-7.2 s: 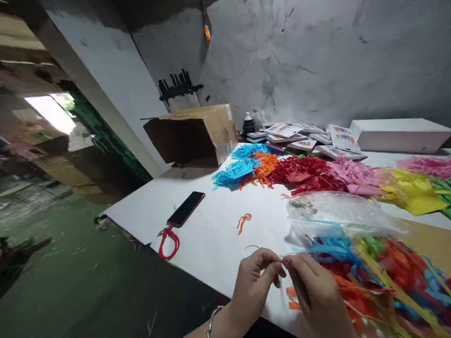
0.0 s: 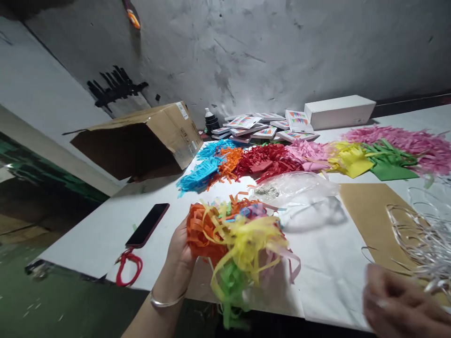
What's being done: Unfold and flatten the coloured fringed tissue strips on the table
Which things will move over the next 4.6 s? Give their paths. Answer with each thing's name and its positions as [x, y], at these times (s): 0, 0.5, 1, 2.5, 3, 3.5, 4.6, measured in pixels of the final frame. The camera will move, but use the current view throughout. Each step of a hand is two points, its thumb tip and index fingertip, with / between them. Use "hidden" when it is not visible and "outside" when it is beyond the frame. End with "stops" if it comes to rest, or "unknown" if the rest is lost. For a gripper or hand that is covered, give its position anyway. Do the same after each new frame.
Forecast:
multicoloured tissue tassel garland with white ribbon: [236, 246] [235, 244] [236, 267] [264, 282] [268, 284] [268, 282] [268, 256]
left hand: [204, 204]/[209, 208] [192, 211]/[198, 216] [207, 219]/[213, 229] [223, 241]/[220, 249] [218, 237]/[217, 246] [241, 260]/[235, 264] [256, 219]/[256, 229]

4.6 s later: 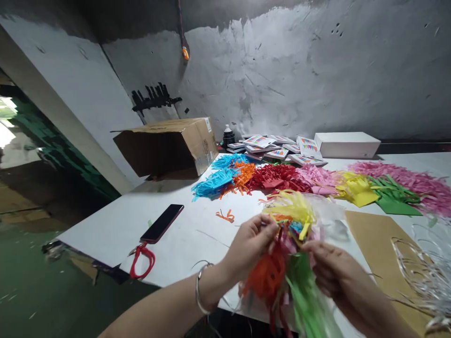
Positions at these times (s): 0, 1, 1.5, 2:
multicoloured tissue tassel garland with white ribbon: [288, 258] [263, 288] [246, 281] [259, 286]
left hand: [281, 224]/[277, 234] [285, 258]/[285, 264] [276, 242]/[276, 249] [299, 286]/[303, 277]

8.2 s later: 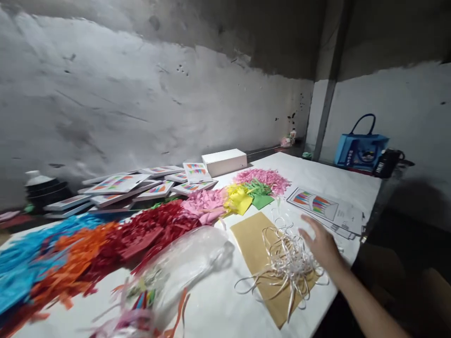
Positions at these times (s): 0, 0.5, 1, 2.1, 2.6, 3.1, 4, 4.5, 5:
printed tassel bunting card sleeve: [321, 207] [318, 206] outside outside outside hidden hidden hidden hidden
right hand: [298, 228]/[298, 217] [313, 213]/[316, 208] outside outside unknown

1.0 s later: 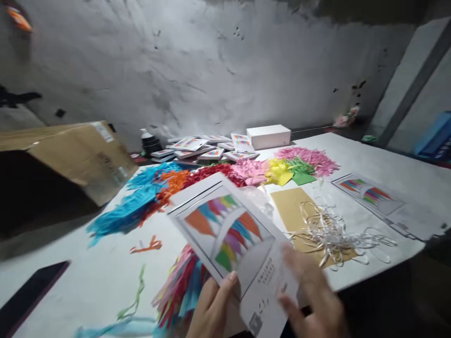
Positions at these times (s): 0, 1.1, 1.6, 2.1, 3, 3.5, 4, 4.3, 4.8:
printed tassel bunting card sleeve: [236, 249] [251, 267] [252, 310] outside outside outside outside outside [284, 337]
left hand: [230, 281]/[233, 268] [241, 335]/[254, 316] outside [244, 307]/[253, 297] [243, 304]/[256, 284] [241, 306]/[255, 292] outside/[286, 327] outside/[235, 287] outside/[264, 309]
right hand: [275, 288]/[282, 252] outside unknown

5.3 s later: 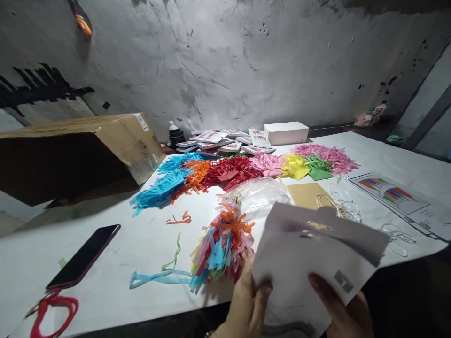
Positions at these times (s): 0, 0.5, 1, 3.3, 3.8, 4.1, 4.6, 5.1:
printed tassel bunting card sleeve: [310, 270] [266, 278] [258, 278] [267, 273] [265, 273] [268, 273] [267, 284] [262, 288]
left hand: [263, 282]/[267, 256] [230, 255]/[237, 245] [221, 264]/[226, 247] [229, 276]/[238, 285] [232, 266]/[241, 274] [234, 262]/[246, 262] [231, 262]/[244, 268] [246, 263]/[256, 253]
right hand: [308, 280]/[305, 276] [289, 269]/[296, 254] [289, 266]/[295, 262] unknown

